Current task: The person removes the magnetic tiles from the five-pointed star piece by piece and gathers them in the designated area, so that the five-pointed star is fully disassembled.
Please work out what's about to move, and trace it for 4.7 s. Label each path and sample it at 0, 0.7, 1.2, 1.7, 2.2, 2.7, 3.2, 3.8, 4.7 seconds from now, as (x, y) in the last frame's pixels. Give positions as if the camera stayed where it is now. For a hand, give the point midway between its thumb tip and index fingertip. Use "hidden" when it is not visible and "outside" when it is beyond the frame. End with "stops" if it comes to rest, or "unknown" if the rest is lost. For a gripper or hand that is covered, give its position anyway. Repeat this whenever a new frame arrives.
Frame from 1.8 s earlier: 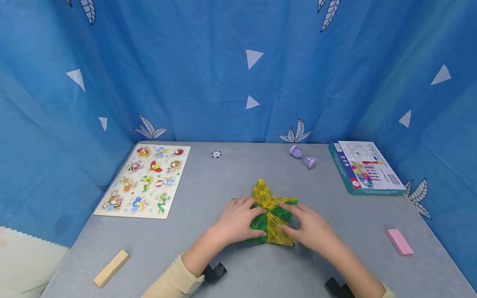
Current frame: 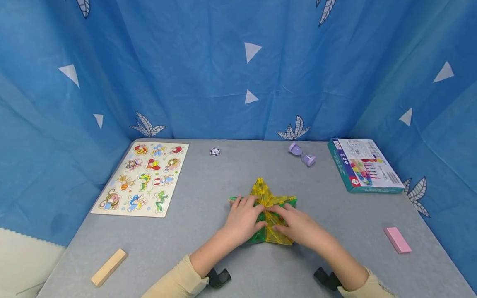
yellow triangular magnetic tile: (279, 221) (279, 221) (280, 222) (282, 224) (285, 228) (318, 191) (315, 182) stops
right hand: (269, 221) (268, 223) (273, 226) (276, 226) (280, 222) (310, 188) (311, 182) (309, 190) (289, 232)

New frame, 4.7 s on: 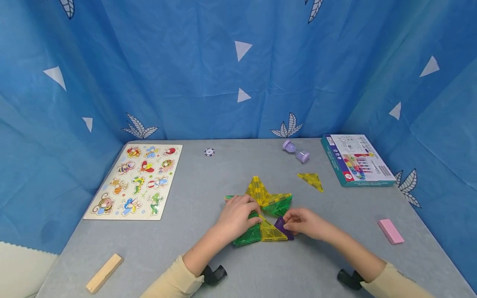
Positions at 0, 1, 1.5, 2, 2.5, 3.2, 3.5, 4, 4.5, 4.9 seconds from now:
purple triangular magnetic tile: (283, 227) (279, 164) (276, 169) stops
yellow triangular magnetic tile: (270, 233) (270, 233) (270, 233) (270, 233) (269, 231) (273, 232) (284, 214) (265, 153) (252, 161) (255, 162)
right hand: (285, 229) (285, 161) (283, 165) (287, 174) (271, 235) (277, 236) (291, 217) (268, 156) (255, 160) (257, 156)

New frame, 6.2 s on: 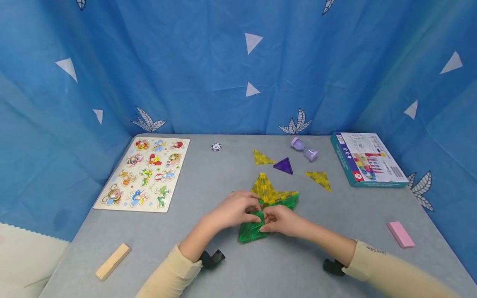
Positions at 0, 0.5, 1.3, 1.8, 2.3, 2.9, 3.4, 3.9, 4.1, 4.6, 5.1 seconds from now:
green triangular magnetic tile: (253, 230) (255, 229) (340, 201) (348, 201) stops
purple triangular magnetic tile: hidden hidden (254, 234) (254, 234) (254, 234) (254, 234) (250, 234) (250, 233) (249, 234) (257, 239) (279, 220)
right hand: (262, 231) (266, 229) (347, 200) (357, 198) (318, 204) (258, 229) (257, 236) (250, 233) (255, 236) (265, 243) (286, 222)

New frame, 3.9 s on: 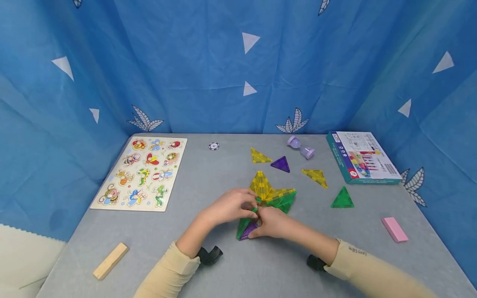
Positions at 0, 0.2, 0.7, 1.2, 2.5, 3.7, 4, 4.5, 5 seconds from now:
purple triangular magnetic tile: (248, 231) (248, 232) (256, 236) (277, 217) (233, 159) stops
green triangular magnetic tile: (242, 227) (242, 227) (242, 227) (242, 227) (242, 227) (242, 227) (247, 226) (248, 226) (265, 211)
left hand: (257, 217) (257, 216) (256, 214) (256, 215) (257, 215) (257, 215) (256, 216) (258, 212) (254, 206)
right hand: (248, 231) (254, 233) (263, 240) (285, 219) (237, 153) (252, 231) (249, 228) (253, 228) (273, 218)

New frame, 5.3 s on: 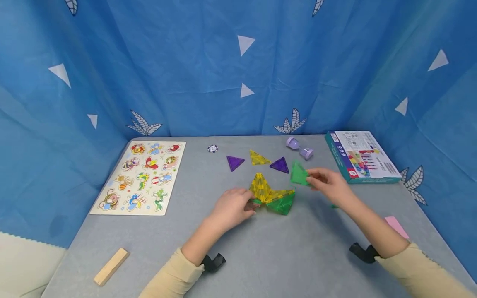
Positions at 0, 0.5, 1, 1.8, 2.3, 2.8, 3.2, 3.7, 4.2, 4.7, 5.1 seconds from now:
green triangular magnetic tile: (300, 175) (299, 191) stops
pink triangular magnetic tile: hidden hidden hidden (246, 208) (252, 207) (255, 212) (256, 213) (255, 214) (256, 215) (223, 172) (197, 184)
left hand: (255, 208) (254, 208) (254, 208) (244, 201) (247, 204) (253, 206) (252, 210) (252, 208) (249, 208) (249, 212) (248, 218)
right hand: (305, 179) (306, 188) (305, 182) (253, 216) (260, 209) (262, 213) (263, 213) (262, 215) (263, 212) (228, 169) (201, 179)

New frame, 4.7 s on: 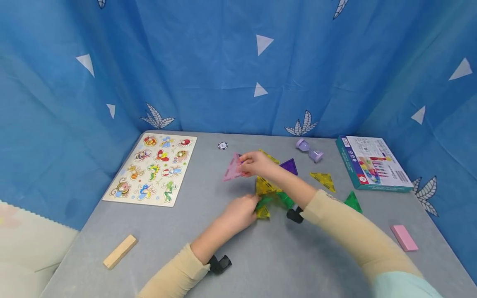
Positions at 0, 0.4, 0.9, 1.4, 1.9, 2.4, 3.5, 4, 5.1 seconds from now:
star-shaped magnetic tile assembly: (268, 189) (268, 189) (268, 189) (268, 189) (268, 189) (268, 189) (268, 189) (268, 189) (283, 192)
pink triangular magnetic tile: (234, 169) (207, 179) (211, 179) stops
green triangular magnetic tile: (264, 203) (264, 204) (264, 206) (263, 206) (263, 206) (262, 206) (228, 197) (229, 198) (220, 198)
yellow triangular magnetic tile: (263, 214) (264, 216) (264, 216) (264, 216) (265, 216) (263, 215) (261, 214) (262, 214) (296, 215)
left hand: (256, 210) (255, 215) (256, 214) (257, 211) (258, 211) (259, 210) (224, 196) (229, 193) (275, 194)
right hand: (238, 166) (210, 175) (223, 157) (269, 189) (275, 212) (267, 216) (268, 218) (268, 218) (305, 215)

